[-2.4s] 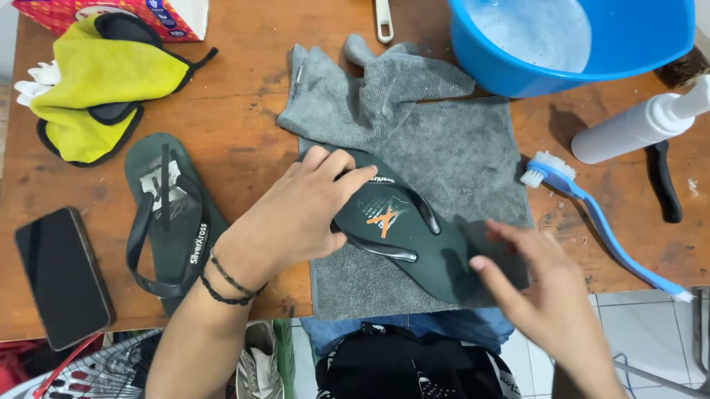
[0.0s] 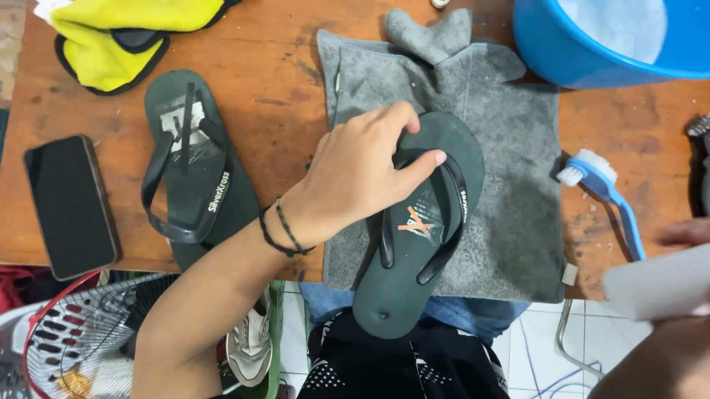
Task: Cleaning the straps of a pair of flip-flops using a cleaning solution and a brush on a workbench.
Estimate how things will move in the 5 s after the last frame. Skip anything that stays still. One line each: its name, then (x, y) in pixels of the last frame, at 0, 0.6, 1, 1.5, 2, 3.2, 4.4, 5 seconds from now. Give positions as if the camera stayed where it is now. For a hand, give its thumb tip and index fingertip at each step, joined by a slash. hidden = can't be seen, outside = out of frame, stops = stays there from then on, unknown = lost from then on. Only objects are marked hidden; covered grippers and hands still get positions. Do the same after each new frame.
dark green flip-flop with orange logo: (419, 225) (420, 226) (422, 225) (421, 227) (425, 230) (429, 240) (428, 233) (428, 234)
white pump bottle: hidden (511, 291) (483, 279) (490, 254) (512, 248) (689, 156) stops
blue long-handled brush: (625, 211) (625, 211) (625, 211) (625, 211) (625, 211) (625, 211) outside outside
left hand: (441, 158)/(409, 144) (439, 186)/(409, 155) (418, 188)/(406, 158) (422, 189)/(416, 156) (428, 190)/(438, 158) (433, 196)/(443, 165) (433, 195)/(437, 166) (432, 196)/(437, 165)

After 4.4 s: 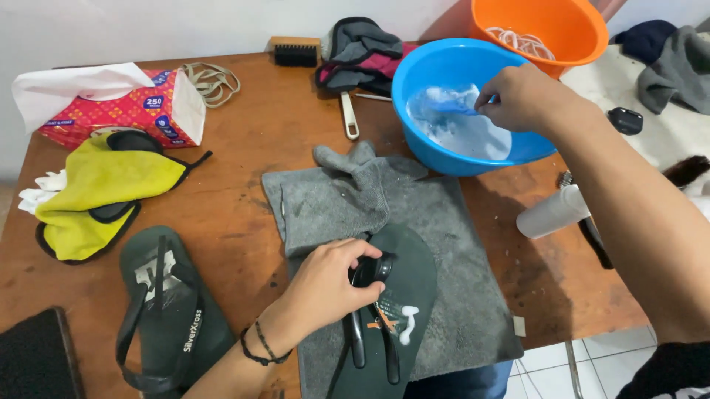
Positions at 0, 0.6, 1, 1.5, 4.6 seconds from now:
blue long-handled brush: (479, 107) (493, 104) (488, 113) (488, 106) (556, 245)
right hand: (483, 108)/(476, 115) (499, 111)/(488, 116) (497, 111)/(484, 116) (495, 112)/(482, 119) (542, 282)/(529, 259)

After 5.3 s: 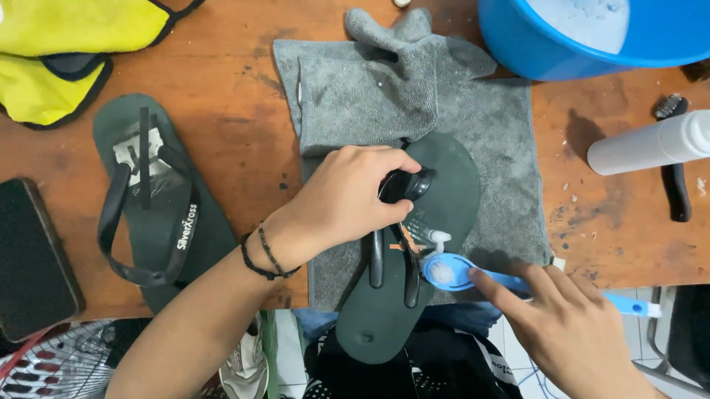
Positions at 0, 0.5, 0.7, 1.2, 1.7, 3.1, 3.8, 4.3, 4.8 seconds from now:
blue long-handled brush: (532, 288) (551, 263) (539, 306) (553, 273) (540, 271) (534, 293) (543, 276) (539, 273) (545, 271)
right hand: (509, 293)/(479, 269) (502, 267)/(492, 246) (487, 308)/(470, 283) (473, 302)/(482, 283) (460, 298)/(481, 283) (457, 299)/(482, 280) (460, 283)/(486, 275) (459, 262)/(492, 265) (462, 261)/(480, 256)

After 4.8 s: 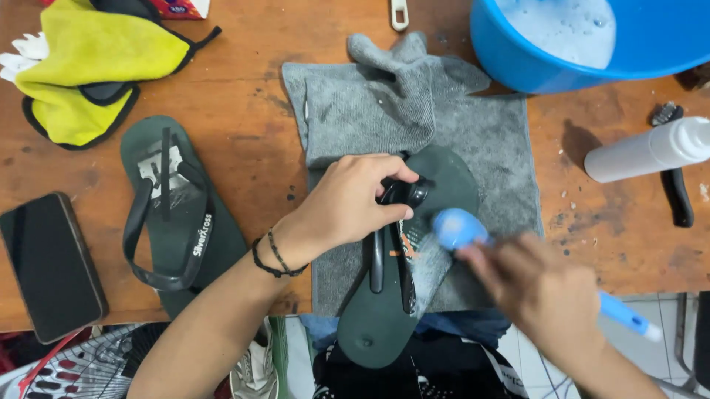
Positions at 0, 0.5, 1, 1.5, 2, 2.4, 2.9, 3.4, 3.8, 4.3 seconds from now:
dark green flip-flop with orange logo: (406, 255) (407, 253) (407, 250) (395, 236) stops
blue long-handled brush: (539, 274) (532, 310) (555, 240) (480, 182) (492, 198) (510, 178) (484, 204) (491, 204) (511, 180) (494, 194)
left hand: (411, 211)/(417, 178) (413, 210)/(416, 178) (407, 202)/(414, 178) (388, 199)/(392, 177) (393, 205)/(396, 182) (400, 200)/(410, 172) (401, 198)/(406, 172) stops
right hand: (459, 265)/(476, 261) (456, 301)/(478, 296) (476, 242)/(509, 243) (415, 240)/(446, 213) (422, 251)/(466, 223) (432, 222)/(471, 203) (421, 252)/(452, 228) (422, 254)/(461, 230) (432, 233)/(475, 212) (426, 244)/(456, 218)

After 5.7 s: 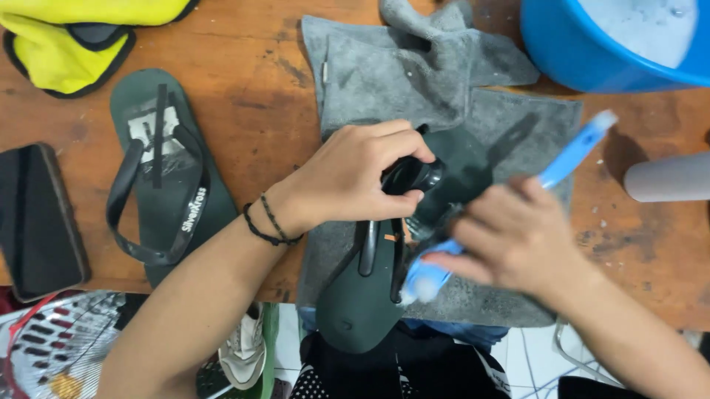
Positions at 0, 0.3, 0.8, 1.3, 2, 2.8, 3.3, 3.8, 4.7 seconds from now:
blue long-handled brush: (508, 211) (511, 208) (575, 182) (579, 188) (627, 201) (599, 214) (610, 237) (637, 265) (632, 263)
left hand: (420, 193)/(427, 166) (422, 193)/(428, 165) (430, 200)/(401, 207) (439, 202)/(409, 227) (433, 175)/(421, 221) (417, 178)/(421, 204) (390, 206)/(376, 209) (395, 202)/(371, 211) (422, 175)/(410, 190)
right hand: (432, 250)/(482, 233) (433, 248)/(474, 224) (465, 218)/(520, 200) (465, 225)/(522, 204) (560, 243)/(615, 206) (529, 251)/(597, 211) (550, 291)/(611, 234) (598, 334)/(643, 264) (581, 328)/(636, 263)

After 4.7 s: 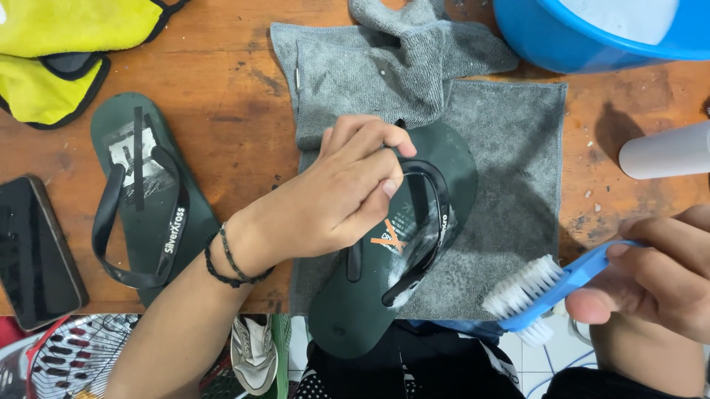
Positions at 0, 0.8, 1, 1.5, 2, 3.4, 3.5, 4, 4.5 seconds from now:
blue long-handled brush: (621, 250) (616, 245) (616, 242) (592, 205) (560, 215) (549, 295) (550, 286) (541, 285) (517, 313)
left hand: (390, 181)/(382, 196) (368, 191)/(367, 209) (246, 47)/(244, 9) (417, 195)/(396, 202) (428, 198)/(384, 177) (397, 176)/(439, 179) (394, 177)/(430, 184) (382, 178)/(404, 186) (391, 187)/(395, 167)
right hand: (573, 320)/(626, 249) (567, 314)/(621, 247) (565, 312)/(616, 248) (478, 253)/(539, 222) (441, 276)/(508, 244) (497, 292)/(484, 269) (496, 284)/(486, 260) (495, 292)/(477, 271) (483, 315)/(462, 301)

